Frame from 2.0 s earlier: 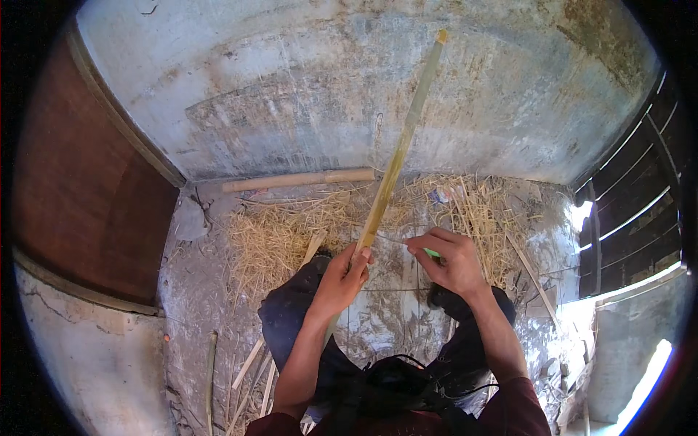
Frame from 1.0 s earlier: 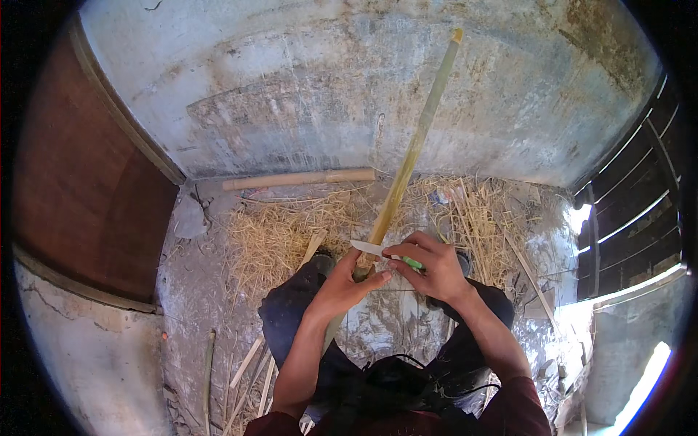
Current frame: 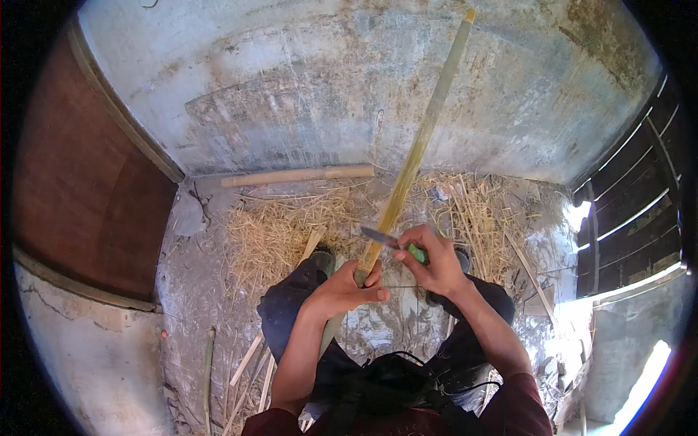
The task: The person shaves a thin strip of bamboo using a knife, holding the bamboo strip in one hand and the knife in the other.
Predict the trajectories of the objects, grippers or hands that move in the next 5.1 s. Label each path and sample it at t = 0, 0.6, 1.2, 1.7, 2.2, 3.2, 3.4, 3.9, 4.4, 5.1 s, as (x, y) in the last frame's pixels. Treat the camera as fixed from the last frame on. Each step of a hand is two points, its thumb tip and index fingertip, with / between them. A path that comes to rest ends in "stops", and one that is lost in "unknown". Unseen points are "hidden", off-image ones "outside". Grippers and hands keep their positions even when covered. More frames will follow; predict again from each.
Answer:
long thin bamboo strip: (407, 177) (412, 176) (425, 177) (423, 178) (413, 179) (410, 175) (412, 176) (418, 181) stops
green-handled knife: (397, 244) (391, 258) (391, 269) (404, 250) (386, 262) (397, 247) (392, 256) (410, 232) (415, 225) (430, 212)
left hand: (389, 297)/(374, 281) (392, 305)/(369, 285) (393, 314)/(365, 297) (395, 310)/(360, 300) (397, 298)/(364, 292) (395, 303)/(357, 293) (397, 300)/(360, 292) (400, 303)/(364, 295) stops
right hand: (396, 258)/(402, 241) (394, 266)/(399, 250) (393, 278)/(399, 268) (404, 257)/(413, 252) (390, 272)/(395, 259) (399, 259)/(402, 251) (399, 263)/(403, 257) (411, 244)/(418, 239) (414, 237)/(422, 232) (429, 221)/(436, 221)

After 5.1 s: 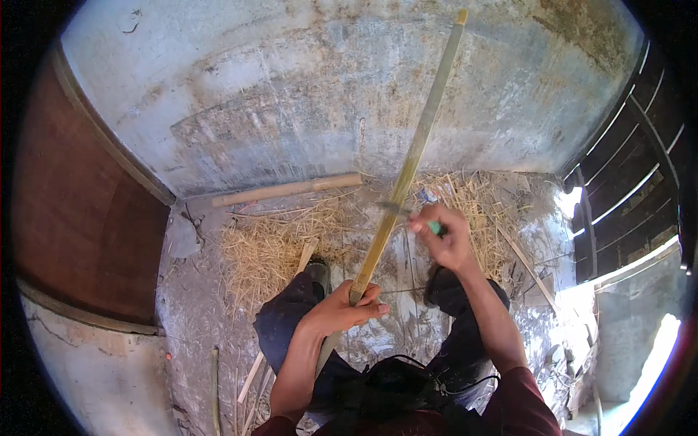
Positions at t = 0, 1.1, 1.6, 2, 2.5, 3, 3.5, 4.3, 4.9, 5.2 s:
long thin bamboo strip: (401, 187) (419, 191) (432, 196) (428, 194) (421, 196) (416, 201) (417, 197) (404, 200) (385, 215) (383, 215)
green-handled knife: (411, 216) (439, 176) (453, 188) (449, 191) (426, 220) (420, 218) (410, 238) (408, 239) (398, 242) (398, 237)
left hand: (392, 308)/(356, 305) (396, 317)/(360, 310) (396, 318)/(376, 306) (418, 246)/(400, 237) (408, 231)/(399, 244) (404, 247)/(388, 254) (397, 262)/(393, 279) (386, 284)/(375, 284) (367, 310)/(355, 309) (363, 327)/(355, 331)
right hand: (411, 225)/(419, 224) (443, 188)/(448, 182) (431, 202)/(424, 185) (426, 206)/(420, 187) (429, 228)/(439, 212) (422, 227)/(432, 222) (414, 246)/(419, 240) (415, 246)/(420, 241) (408, 247)/(411, 238) (409, 246)/(411, 239)

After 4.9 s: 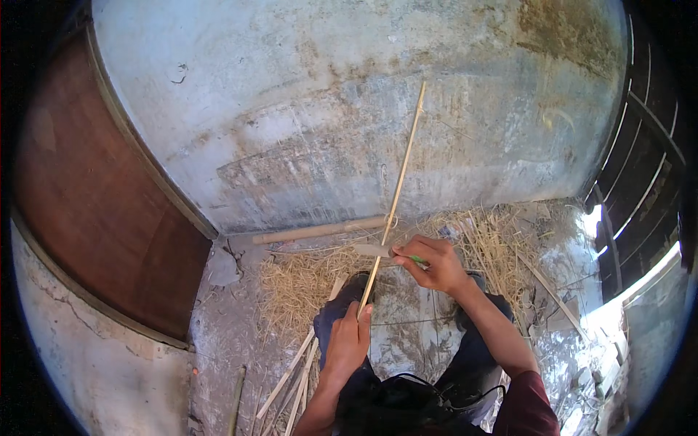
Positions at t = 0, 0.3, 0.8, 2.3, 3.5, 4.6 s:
long thin bamboo strip: (385, 235) (383, 235) (388, 242) (421, 255) (411, 257) (460, 236)
green-handled knife: (393, 254) (392, 250) (428, 204) (465, 176) (444, 225) (516, 188)
left hand: (369, 309)/(361, 312) (365, 323)/(361, 330) (366, 342)/(363, 344) (378, 357)/(367, 355) (401, 309)/(385, 313) (398, 343)/(393, 350)
right hand: (401, 258)/(403, 250) (402, 257)/(403, 251) (430, 211)/(431, 208) (469, 178)/(471, 182) (427, 229)/(419, 231) (515, 176)/(500, 176)

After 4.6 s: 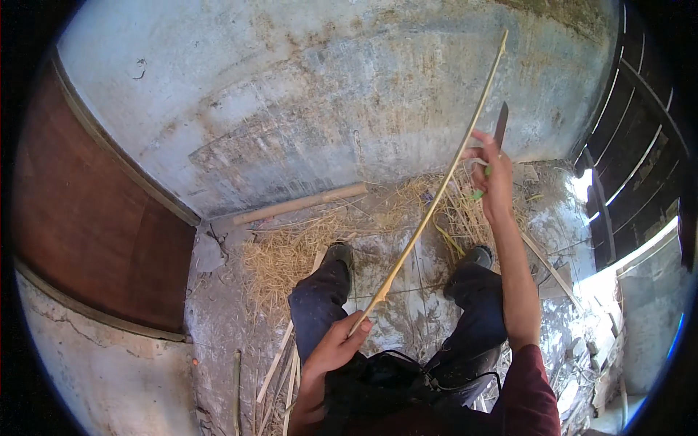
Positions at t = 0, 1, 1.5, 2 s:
long thin bamboo strip: (433, 205) (381, 210) (365, 210) (367, 206)
green-handled knife: (494, 150) (366, 290) (367, 278) (363, 290)
left hand: (370, 325)/(368, 331) (350, 344)/(356, 354) (348, 346)/(351, 356) (339, 344)/(353, 362)
right hand: (492, 137)/(476, 138) (372, 303)/(383, 288) (372, 285)/(385, 276) (369, 298)/(386, 288)

